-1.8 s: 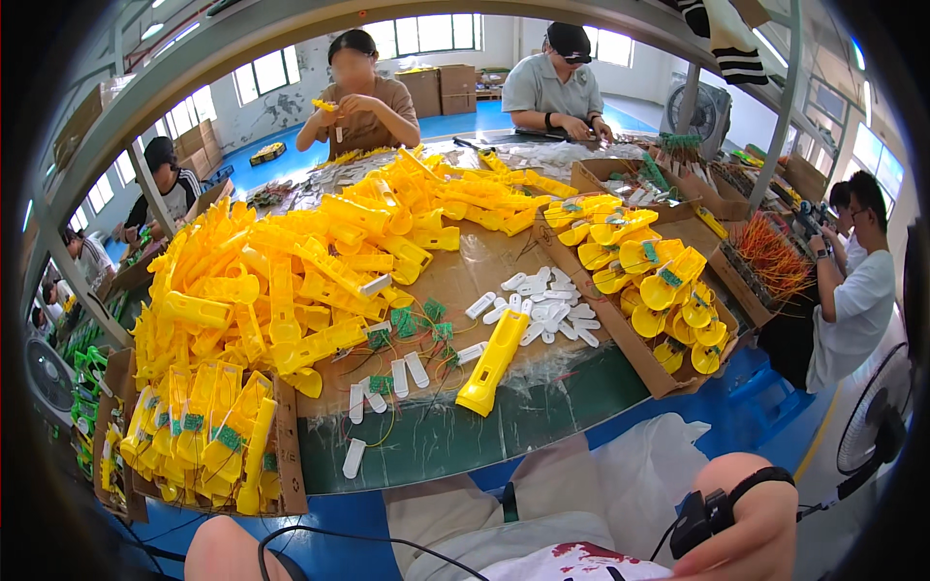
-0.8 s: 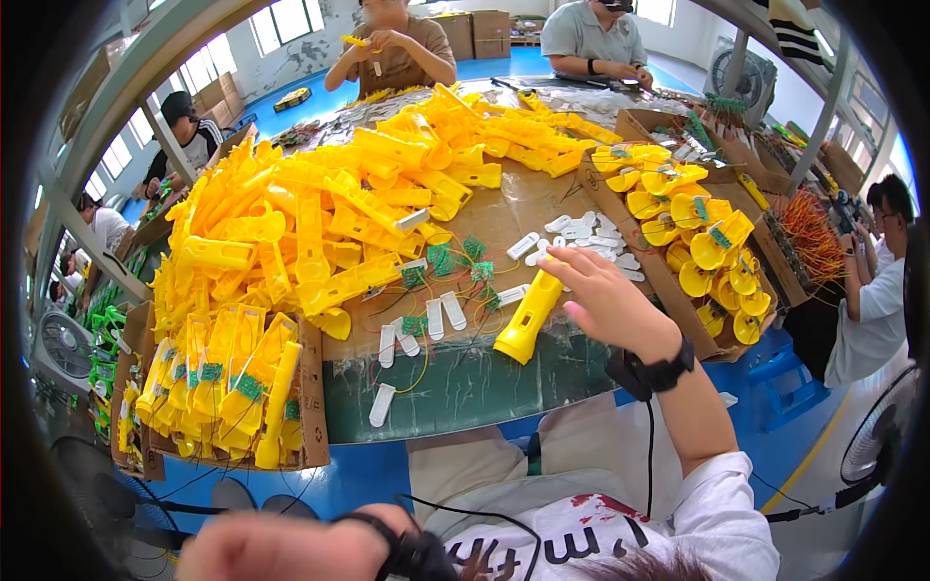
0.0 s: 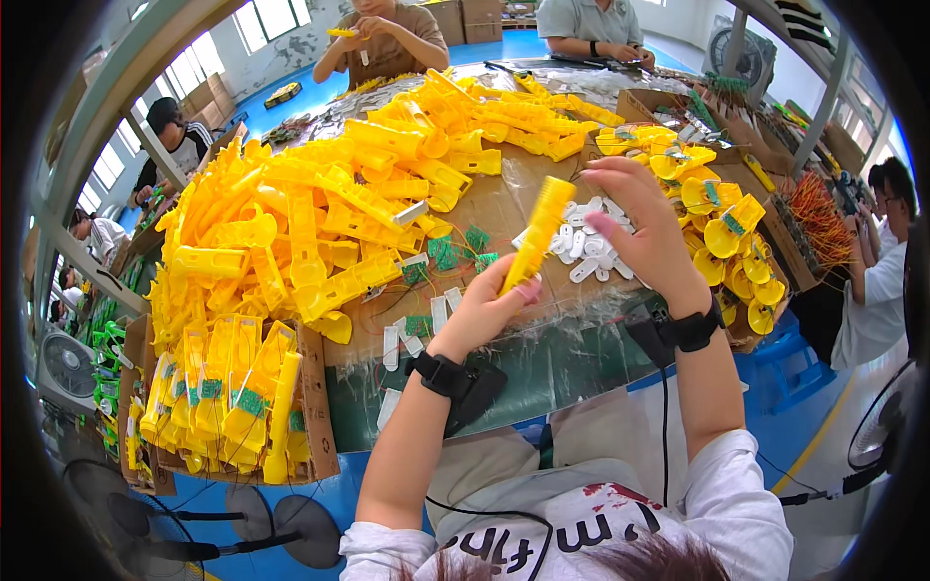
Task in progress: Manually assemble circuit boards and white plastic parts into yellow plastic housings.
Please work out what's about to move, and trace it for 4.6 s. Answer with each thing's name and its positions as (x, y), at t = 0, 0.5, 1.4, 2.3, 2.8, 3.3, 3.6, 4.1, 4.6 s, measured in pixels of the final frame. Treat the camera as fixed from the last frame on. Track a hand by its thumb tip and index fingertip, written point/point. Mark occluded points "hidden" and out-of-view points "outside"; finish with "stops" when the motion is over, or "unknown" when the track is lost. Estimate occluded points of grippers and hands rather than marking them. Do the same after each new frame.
yellow plastic housing: (536, 237) (462, 244) (474, 248) (378, 247) (380, 249) (401, 243) (421, 235) (429, 229) (429, 227)
white oval plastic part: hidden hidden (490, 267) (378, 262) (382, 262) (393, 248) (425, 257) (443, 268) (450, 273)
green circuit board with wired white piece: (497, 290) (497, 290) (497, 290) (497, 290) (502, 271) (509, 248) (522, 214) (500, 242) (509, 239)
left hand: (537, 288)/(536, 264) (465, 248)/(485, 236) (473, 266)/(477, 237) (357, 264)/(389, 221) (365, 261)/(395, 219) (400, 250)/(418, 217) (456, 256)/(441, 219) (480, 262)/(452, 221) (486, 267)/(455, 224)
right hand: (588, 228)/(585, 207) (597, 240)/(603, 235) (496, 264)/(493, 245) (527, 251)/(524, 257) (503, 295)/(499, 288) (517, 249)/(510, 232) (532, 209)/(524, 194) (516, 237)/(505, 231) (517, 239)/(517, 230)

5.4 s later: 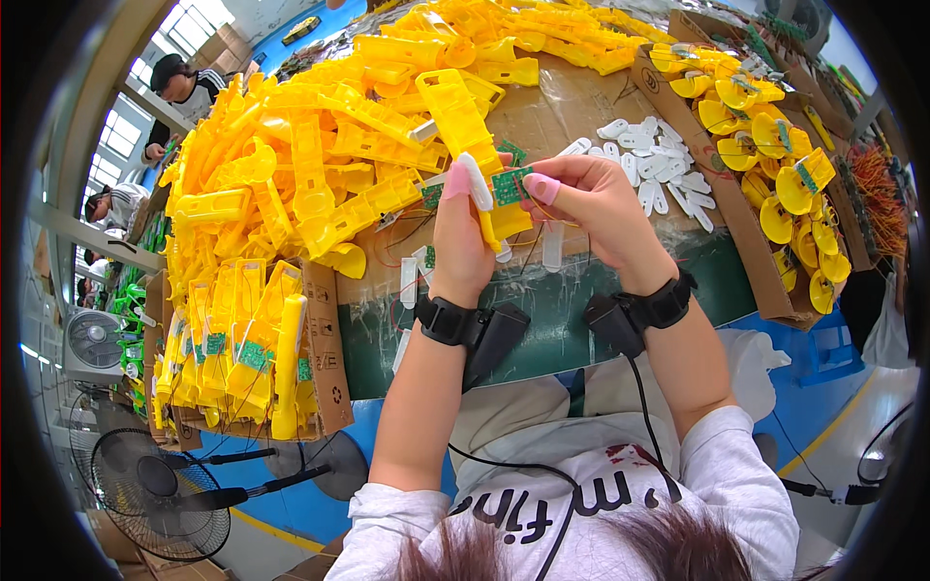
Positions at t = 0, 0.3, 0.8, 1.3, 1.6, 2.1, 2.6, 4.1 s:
yellow plastic housing: (472, 153) (483, 149) (481, 147) (487, 152) (488, 152) (486, 149) (496, 150) (479, 146)
left hand: (445, 167)/(488, 146) (451, 165)/(491, 135) (448, 170)/(495, 146) (459, 173)/(498, 153) (483, 175)/(488, 147) (494, 180)/(489, 150) (508, 186)/(501, 154) (497, 185)/(491, 150)
right hand: (535, 180)/(521, 177) (523, 192)/(518, 181) (522, 197)/(517, 189) (523, 200)/(520, 200) (526, 200)/(521, 197) (531, 189)/(527, 168) (538, 183)/(523, 173) (528, 187)/(513, 186)

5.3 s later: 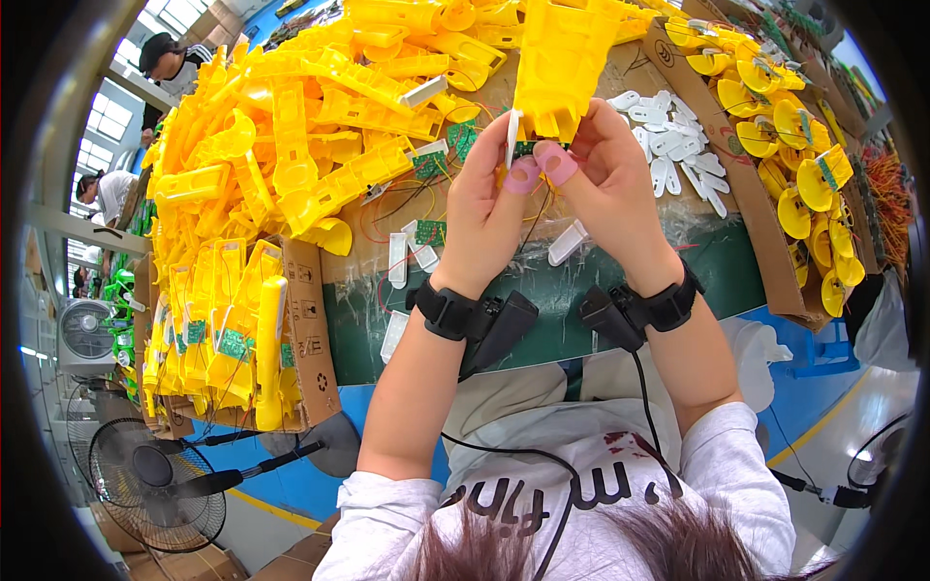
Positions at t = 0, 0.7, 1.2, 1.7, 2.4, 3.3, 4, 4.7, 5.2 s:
yellow plastic housing: (555, 90) (557, 92) (547, 97) (562, 114) (557, 118) (488, 155) (551, 84) (589, 116) (555, 86)
white oval plastic part: (511, 138) (512, 138) (506, 108) (518, 108) (517, 114) hidden (493, 133) (513, 149) (513, 131)
green circuit board with wired white piece: (527, 150) (525, 150) (528, 132) (532, 139) (531, 142) (492, 203) (522, 149) stops
left hand: (530, 164)/(518, 112) (530, 166)/(515, 117) (507, 153)/(492, 123) (510, 156)/(498, 121) (520, 164)/(500, 119) (444, 124)/(503, 111) (511, 160)/(499, 114) (523, 172)/(518, 128) (532, 159)/(528, 125)
right hand: (541, 151)/(547, 114) (543, 146)/(549, 113) (556, 141)/(539, 99) (562, 163)/(540, 103) (562, 158)/(538, 93) (518, 193)/(494, 148) (539, 166)/(545, 113) (547, 170)/(560, 111) (546, 141)/(545, 110)

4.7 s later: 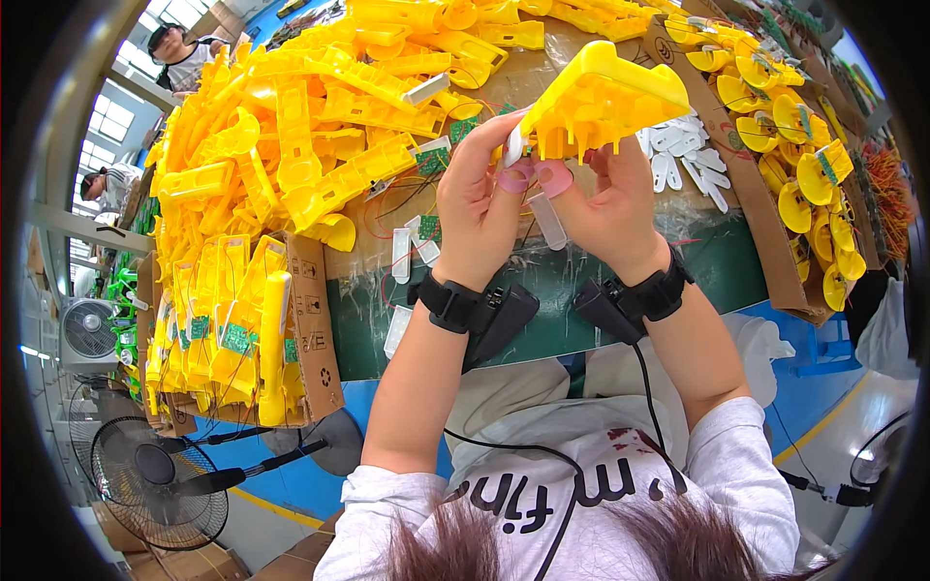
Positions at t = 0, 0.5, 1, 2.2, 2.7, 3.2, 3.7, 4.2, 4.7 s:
yellow plastic housing: (589, 110) (555, 82) (449, 150) (497, 153) (534, 168) (541, 175) (544, 176) (551, 171) (552, 163)
white oval plastic part: (514, 144) (514, 126) (433, 184) (494, 184) (524, 202) (524, 211) (519, 219) hidden hidden
green circuit board with wired white piece: (526, 140) (527, 138) (466, 179) (515, 191) (539, 211) (540, 223) (533, 229) (543, 222) (544, 217)
left hand: (524, 166)/(519, 123) (533, 154)/(529, 121) (401, 128)/(445, 94) (479, 149)/(499, 105) (522, 165)/(546, 123) (529, 176)/(555, 130) (532, 189)/(562, 138) (560, 172)/(549, 126) (562, 176)/(572, 154)
right hand: (548, 164)/(560, 105) (547, 135)/(546, 105) (562, 122)/(538, 133) (678, 101)/(586, 67) (596, 102)/(566, 101) (574, 107)/(574, 89) (587, 102)/(573, 91) (587, 101)/(586, 93) (593, 90)/(581, 91)

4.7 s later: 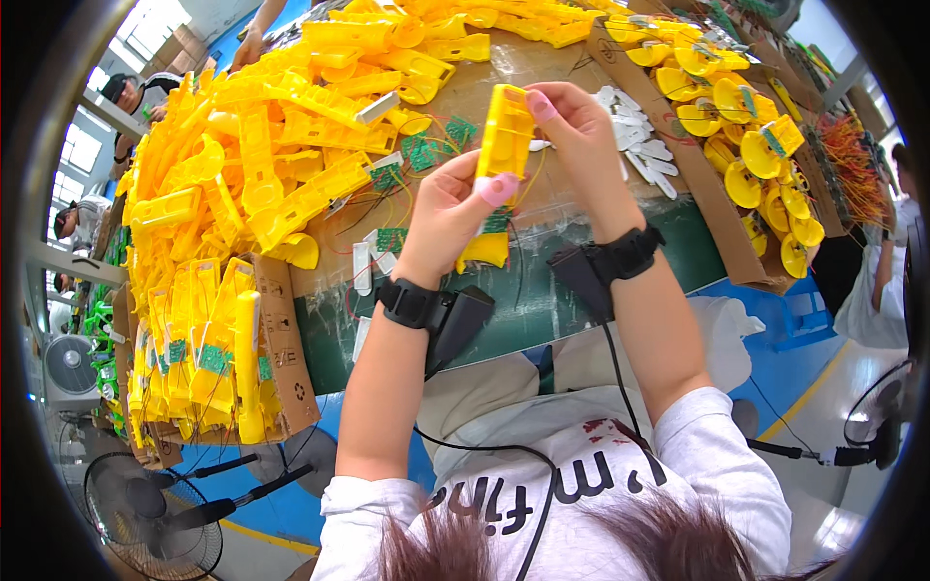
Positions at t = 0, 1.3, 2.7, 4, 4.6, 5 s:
yellow plastic housing: (500, 168) (567, 123) (774, 148) stops
green circuit board with wired white piece: (496, 221) (563, 136) (776, 144) stops
yellow plastic housing: hidden hidden hidden hidden (342, 62) outside
left hand: (507, 179)/(517, 159) (412, 217)/(410, 165) (571, 186)/(582, 171) (522, 175)/(525, 187) (529, 178)/(531, 184) (507, 170)/(520, 185)
right hand: (533, 96)/(523, 98) (576, 57)/(555, 50) (771, 77)/(776, 92) (438, 69)/(447, 76) (349, 60)/(357, 69) outside

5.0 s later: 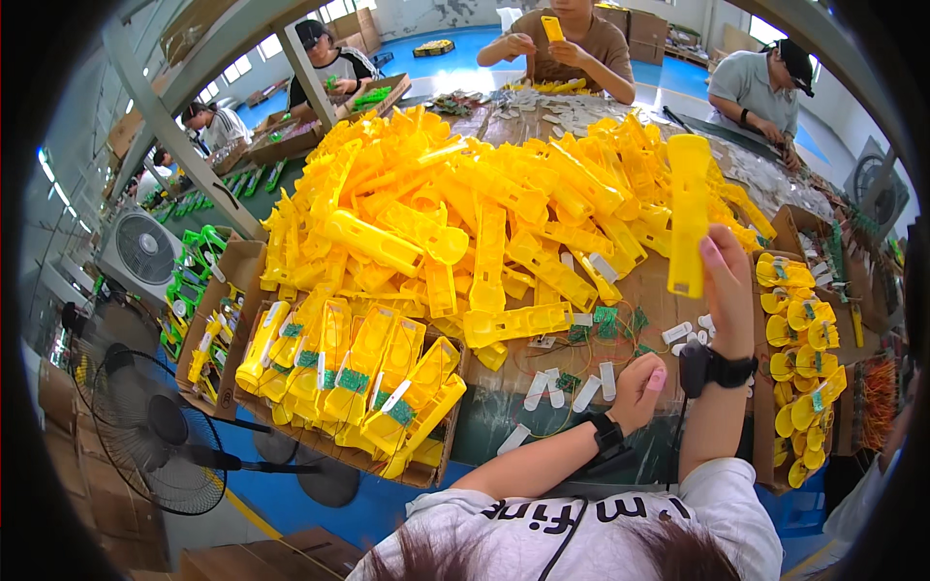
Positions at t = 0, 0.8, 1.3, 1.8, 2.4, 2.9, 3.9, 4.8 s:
yellow plastic housing: (687, 215) (715, 243) (704, 307) (639, 251) (642, 240) (642, 238) (667, 257) (660, 251)
white oval plastic part: hidden hidden hidden (675, 350) (675, 350) (665, 355) (686, 285) (669, 291)
left hand: (661, 370)/(661, 380) (711, 296)/(694, 233) (696, 356)/(719, 279) (643, 267)/(660, 219) (650, 256)/(647, 207) (629, 244)/(653, 213) (668, 281)/(643, 209) (685, 296)/(627, 223)
right hand: (704, 242)/(694, 240) (726, 315)/(729, 293) (748, 297)/(757, 271) (699, 334)/(710, 314) (685, 343)/(688, 328) (669, 351)/(675, 340) (696, 291)/(699, 258) (685, 312)/(691, 285)

